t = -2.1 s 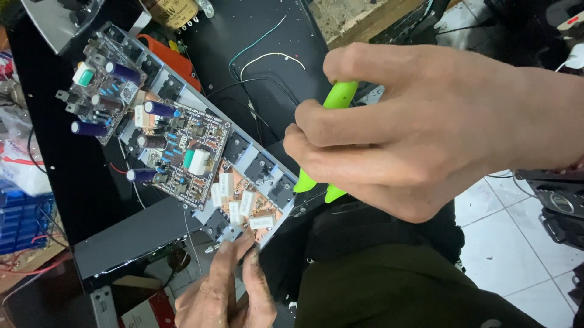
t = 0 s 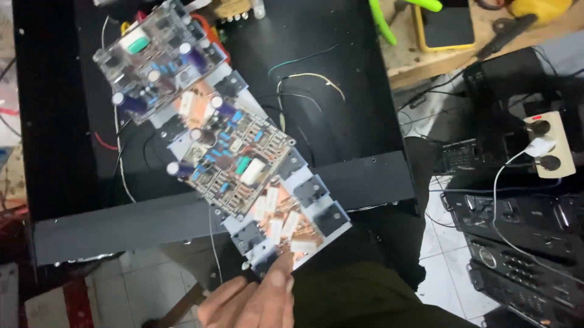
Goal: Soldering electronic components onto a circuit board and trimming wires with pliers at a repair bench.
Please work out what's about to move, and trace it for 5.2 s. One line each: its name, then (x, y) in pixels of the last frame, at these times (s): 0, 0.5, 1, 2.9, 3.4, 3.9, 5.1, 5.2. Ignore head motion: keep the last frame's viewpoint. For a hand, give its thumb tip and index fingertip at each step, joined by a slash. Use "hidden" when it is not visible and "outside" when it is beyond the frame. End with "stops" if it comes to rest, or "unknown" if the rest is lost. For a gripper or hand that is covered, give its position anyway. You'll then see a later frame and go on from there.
orange-handled soldering iron: hidden hidden (474, 209) hidden (411, 150) outside outside outside
thin silver solder wire: (216, 260) (205, 266) (194, 252) (186, 244) (195, 259) (213, 267) (217, 256) (216, 255)
left hand: (289, 280)/(278, 261) (290, 299)/(265, 280) (274, 312)/(259, 277) (273, 287)/(237, 269) (280, 298)/(247, 281) (267, 298)/(284, 301) (271, 302)/(255, 272) (271, 299)/(254, 272)

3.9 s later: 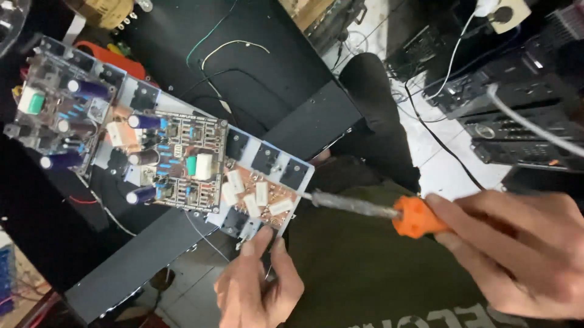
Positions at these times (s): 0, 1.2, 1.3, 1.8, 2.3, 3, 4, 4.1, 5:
orange-handled soldering iron: (411, 217) (386, 238) (386, 239) (391, 236) (406, 227) (383, 170) (365, 175) (362, 180) (371, 172)
thin silver solder wire: (212, 246) (211, 236) (210, 235) (209, 233) (216, 230) (223, 231) (216, 233) (216, 234) (219, 244)
left hand: (273, 250)/(285, 246) (281, 252)/(249, 234) (280, 250)/(248, 234) (279, 246)/(247, 233) (280, 244)/(254, 227) (281, 242)/(257, 226) (289, 236)/(269, 224) (286, 236)/(268, 226) (292, 239)/(262, 235)
right hand: (451, 235)/(438, 199) (414, 245)/(407, 218) (415, 243)/(406, 219) (424, 240)/(415, 216) (438, 256)/(434, 209) (416, 186)/(413, 152) (395, 187)/(395, 157) (393, 192)/(391, 164) (399, 184)/(398, 159)

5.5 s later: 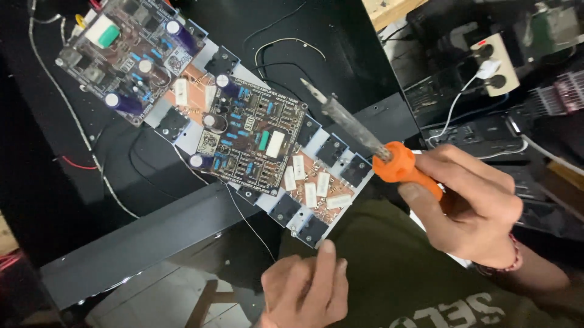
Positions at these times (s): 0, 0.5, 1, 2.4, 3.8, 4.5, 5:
orange-handled soldering iron: (389, 159) (378, 165) (413, 165) (438, 228) (448, 226) (434, 229) (433, 228)
thin silver solder wire: (259, 239) (256, 233) (266, 235) (280, 234) (283, 228) (281, 233) (277, 232)
left hand: (347, 264)/(334, 263) (334, 246)/(322, 219) (320, 287)/(309, 248) (312, 241)/(322, 246) (326, 247)/(321, 241) (313, 246)/(323, 246) (312, 248)/(314, 246)
right hand: (407, 179)/(414, 164) (395, 181)/(403, 167) (431, 183)/(438, 166) (457, 224)/(469, 239) (472, 234)/(474, 216) (459, 227)/(467, 244) (456, 234)/(468, 241)

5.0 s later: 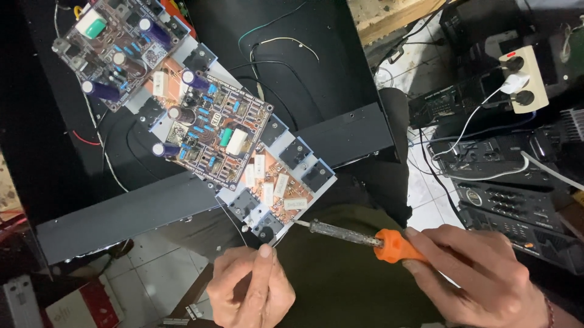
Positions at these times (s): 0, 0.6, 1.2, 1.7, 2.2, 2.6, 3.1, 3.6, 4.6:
orange-handled soldering iron: (386, 245) (387, 246) (384, 249) (384, 250) (392, 250) (408, 240) (415, 234) (411, 233) (413, 224)
thin silver solder wire: (235, 226) (238, 224) (237, 225) (238, 223) (245, 226) (242, 229) (263, 231) (264, 232) (271, 232)
left hand: (270, 246)/(266, 245) (273, 247)/(267, 245) (275, 246)/(268, 248) (272, 241)/(273, 242) (271, 245)/(266, 241) (269, 253)/(260, 251) (296, 238)/(298, 246) (309, 233)/(312, 239) (314, 228)/(316, 231)
right hand: (409, 254)/(415, 264) (413, 253)/(416, 266) (413, 263)/(410, 268) (414, 262)/(410, 270) (420, 263)/(419, 268) (432, 249)/(434, 259) (439, 241)/(445, 253) (429, 242)/(442, 226) (437, 236)/(441, 214)

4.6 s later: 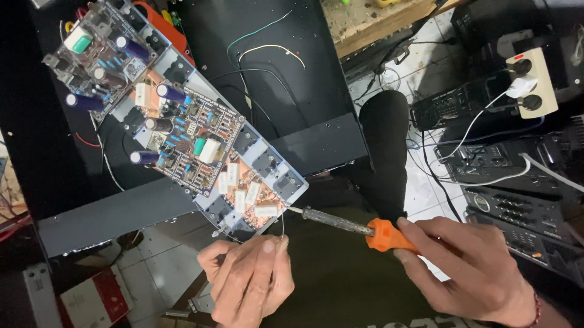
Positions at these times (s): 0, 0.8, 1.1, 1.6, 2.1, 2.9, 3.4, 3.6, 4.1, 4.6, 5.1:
orange-handled soldering iron: (378, 234) (383, 233) (381, 234) (382, 235) (381, 234) (387, 234) (383, 233) (383, 233) (381, 238) (368, 242) (367, 240)
thin silver solder wire: (234, 239) (233, 239) (232, 237) (231, 237) (231, 235) (230, 236) (231, 235) (231, 235) (218, 237) stops
left hand: (278, 235)/(277, 239) (279, 234)/(277, 239) (283, 235)/(277, 235) (283, 233)/(275, 234) (284, 233)/(276, 234) (281, 229)/(278, 239) (281, 228)/(281, 235) (282, 229)/(282, 233) (271, 245)/(260, 246) (258, 245)/(254, 248) (266, 240)/(260, 239)
right hand: (401, 247)/(404, 226) (410, 249)/(411, 225) (408, 250)/(410, 225) (412, 252)/(412, 225) (413, 253)/(411, 225) (414, 250)/(419, 225) (410, 249)/(412, 224) (409, 249)/(413, 224) (408, 251)/(410, 231) (390, 256)/(394, 234) (392, 254)/(393, 231)

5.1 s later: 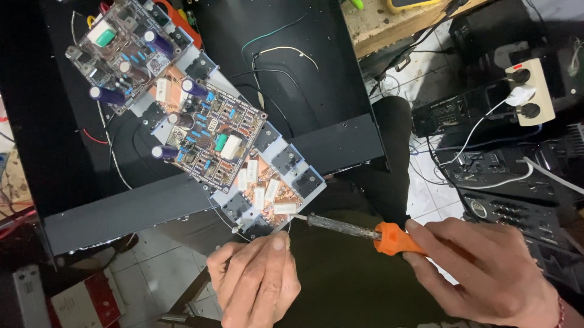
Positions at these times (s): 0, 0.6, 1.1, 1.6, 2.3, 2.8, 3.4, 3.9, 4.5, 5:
orange-handled soldering iron: (385, 238) (390, 239) (386, 238) (388, 239) (386, 243) (402, 231) (399, 230) (397, 241) (373, 247) (372, 244)
thin silver solder wire: (234, 231) (234, 230) (235, 229) (229, 235) (229, 236) (242, 229) (239, 227) (228, 236) (220, 238) (222, 234)
left hand: (284, 237)/(281, 234) (285, 241)/(278, 237) (285, 237)/(282, 234) (273, 249)/(268, 248) (278, 242)/(274, 251) (298, 221)/(296, 221) (298, 219)/(294, 219) (277, 245)/(273, 247) (266, 246)/(255, 259) (273, 242)/(263, 243)
right hand: (410, 252)/(413, 228) (417, 253)/(419, 231) (410, 250)/(414, 226) (414, 247)/(422, 240) (414, 256)/(416, 234) (428, 247)/(433, 224) (423, 245)/(428, 221) (427, 253)/(427, 232) (402, 256)/(398, 267) (396, 257)/(400, 237)

